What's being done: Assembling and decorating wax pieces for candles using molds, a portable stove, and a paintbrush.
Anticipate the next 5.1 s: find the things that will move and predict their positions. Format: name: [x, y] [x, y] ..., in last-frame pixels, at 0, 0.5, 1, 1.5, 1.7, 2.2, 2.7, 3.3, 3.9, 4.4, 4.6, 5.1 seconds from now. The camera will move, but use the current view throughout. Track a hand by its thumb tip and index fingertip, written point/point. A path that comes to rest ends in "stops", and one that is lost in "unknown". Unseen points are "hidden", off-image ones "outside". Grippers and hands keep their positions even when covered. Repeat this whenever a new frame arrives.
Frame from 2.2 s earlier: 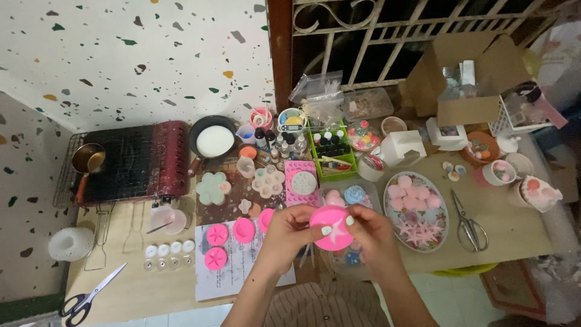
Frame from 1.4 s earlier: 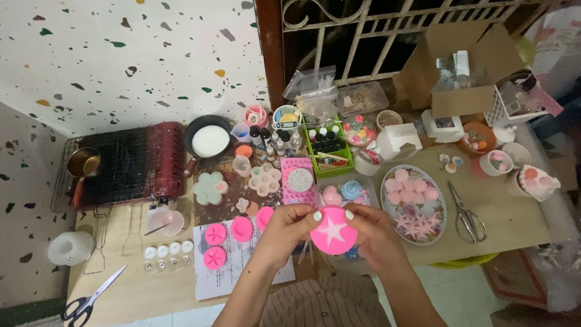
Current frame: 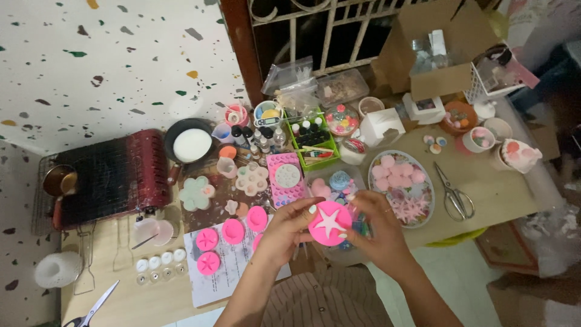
round pink starfish mold: [330, 223] [337, 239] [278, 231] [266, 226] [210, 230] [235, 261] [228, 255] stops
pale pink wax starfish: [330, 223] [366, 221] [401, 204] [394, 203] [399, 205] hidden hidden hidden hidden hidden hidden hidden
small steel saucepan with wooden handle: [60, 181] [60, 181] [60, 181] [60, 181] [60, 181] [60, 181] [60, 181] [60, 181] [58, 185] [78, 181] [108, 194] [149, 211]
thin metal stirring stick: [144, 242] [144, 242] [144, 242] [144, 242] [144, 242] [144, 242] [144, 242] [144, 242] [144, 242] [144, 242] [144, 242] [135, 234]
left hand: [313, 210]/[320, 201] [329, 229]/[332, 228] [265, 233]/[269, 230] [256, 235]/[256, 228] [203, 240]/[205, 239] [230, 260]/[229, 252] [208, 284]/[210, 278] [148, 324]/[149, 322] unknown
right hand: [343, 231]/[352, 197] [381, 225]/[380, 219] [406, 200]/[409, 200] [401, 202]/[403, 199] [404, 207]/[406, 205] [328, 228]/[332, 226] [267, 250]/[273, 240] [129, 243]/[132, 240] [64, 220]/[67, 221] [102, 219]/[105, 224] [131, 228]/[134, 237] [167, 248]/[170, 253]

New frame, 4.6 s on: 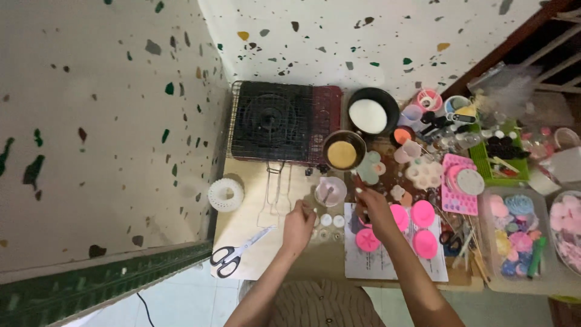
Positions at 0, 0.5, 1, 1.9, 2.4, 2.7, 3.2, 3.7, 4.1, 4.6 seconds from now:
small steel saucepan with wooden handle: [344, 150] [362, 179] [360, 181] [355, 180] [348, 184] [346, 181] [286, 112] [279, 111] stops
thin metal stirring stick: [327, 194] [324, 193] [322, 189] [313, 184] [315, 189] hidden hidden hidden hidden [337, 191]
left hand: [314, 212]/[310, 209] [323, 201]/[318, 201] [323, 193]/[320, 184] [322, 192]/[319, 195] [323, 197]/[321, 202] [312, 217]/[314, 223] [263, 270]/[271, 279] [260, 268]/[271, 278] [296, 253]/[298, 251] [303, 251]/[304, 251]
right hand: [360, 191]/[360, 201] [370, 220]/[367, 225] [366, 222]/[367, 227] [364, 225]/[368, 223] [362, 227]/[366, 221] [359, 222]/[362, 219] [293, 141]/[291, 151] [295, 143]/[298, 144] [324, 203]/[320, 192] [337, 194]/[338, 189]

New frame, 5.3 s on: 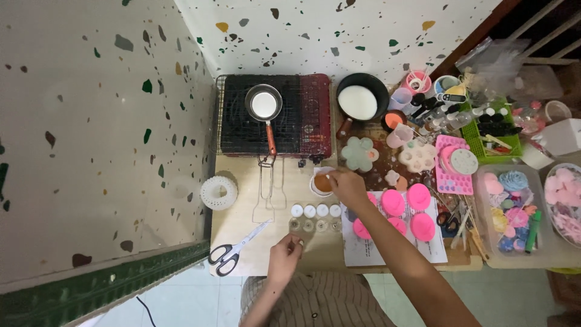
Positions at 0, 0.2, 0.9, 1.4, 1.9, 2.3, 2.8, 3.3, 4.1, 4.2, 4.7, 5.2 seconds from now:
left hand: [299, 244]/[301, 243] [299, 243]/[301, 243] [323, 193]/[315, 178] [319, 189]/[315, 176] [319, 191]/[315, 176] [320, 191]/[317, 177] [321, 185]/[320, 169] [321, 186]/[319, 171] [308, 239]/[313, 232] [298, 254]/[303, 246] [269, 261]/[278, 253] [268, 262]/[276, 253]
right hand: [330, 180]/[327, 175] [329, 179]/[325, 174] [343, 175]/[343, 171] [343, 178]/[343, 175] [341, 182]/[339, 178] [335, 180]/[333, 174] [340, 178]/[336, 170] [340, 181]/[334, 173] [334, 178]/[334, 171] [337, 179]/[337, 176] [328, 184]/[327, 179] [328, 184]/[328, 181]

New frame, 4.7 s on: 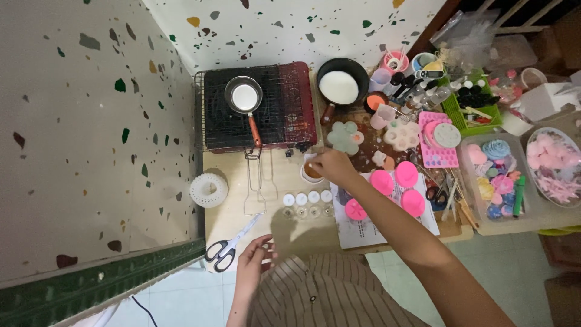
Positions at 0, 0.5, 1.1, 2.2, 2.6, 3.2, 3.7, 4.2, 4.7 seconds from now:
thin metal stirring stick: [311, 165] [311, 164] [314, 163] [315, 162] [314, 161] [319, 163] [322, 157] stops
left hand: [263, 247]/[271, 238] [261, 248]/[269, 238] [262, 247]/[267, 239] [247, 246]/[261, 248] [247, 245]/[262, 246] [247, 245]/[262, 247] [288, 214]/[292, 206] [306, 165]/[307, 152] [310, 163]/[314, 152]
right hand: [314, 166]/[312, 162] [314, 166]/[314, 164] [316, 166]/[322, 165] [316, 165]/[320, 163] [315, 166]/[319, 163] [324, 166]/[325, 165] [331, 151]/[336, 152] [336, 150]/[339, 150] [333, 149]/[336, 147]

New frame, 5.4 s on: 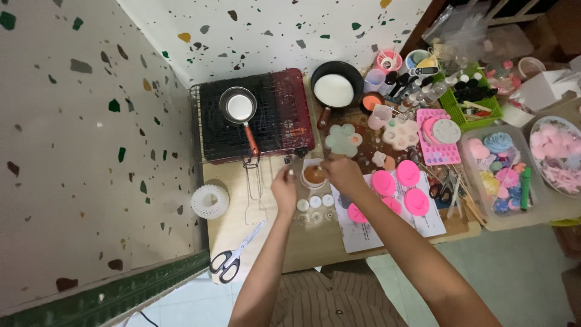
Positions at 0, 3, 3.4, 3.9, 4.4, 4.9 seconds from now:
translucent flower-shaped mold with green wax: [343, 140] [338, 142] [345, 146] [431, 147] [440, 163] [432, 180]
right hand: [323, 171]/[323, 167] [344, 152]/[354, 137] [355, 146]/[363, 139] [448, 172]/[465, 146] [474, 167]/[465, 153] [463, 176]/[450, 162]

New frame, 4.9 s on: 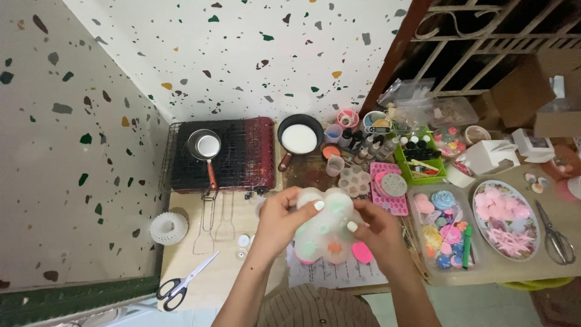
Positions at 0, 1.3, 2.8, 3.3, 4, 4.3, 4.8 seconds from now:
translucent flower-shaped mold with green wax: [324, 225] [325, 242] [310, 204] [309, 198] [281, 223] [283, 223] [291, 227]
left hand: [319, 206]/[319, 201] [321, 214]/[325, 211] [301, 211]/[298, 189] [316, 223]/[298, 197] [284, 239]/[278, 226] [288, 243]/[280, 226] [297, 246]/[285, 223]
right hand: [351, 223]/[347, 210] [353, 234]/[346, 217] [342, 237]/[337, 224] [326, 234]/[324, 223] [409, 250]/[413, 249] [406, 232]/[407, 234] [401, 226]/[402, 227]

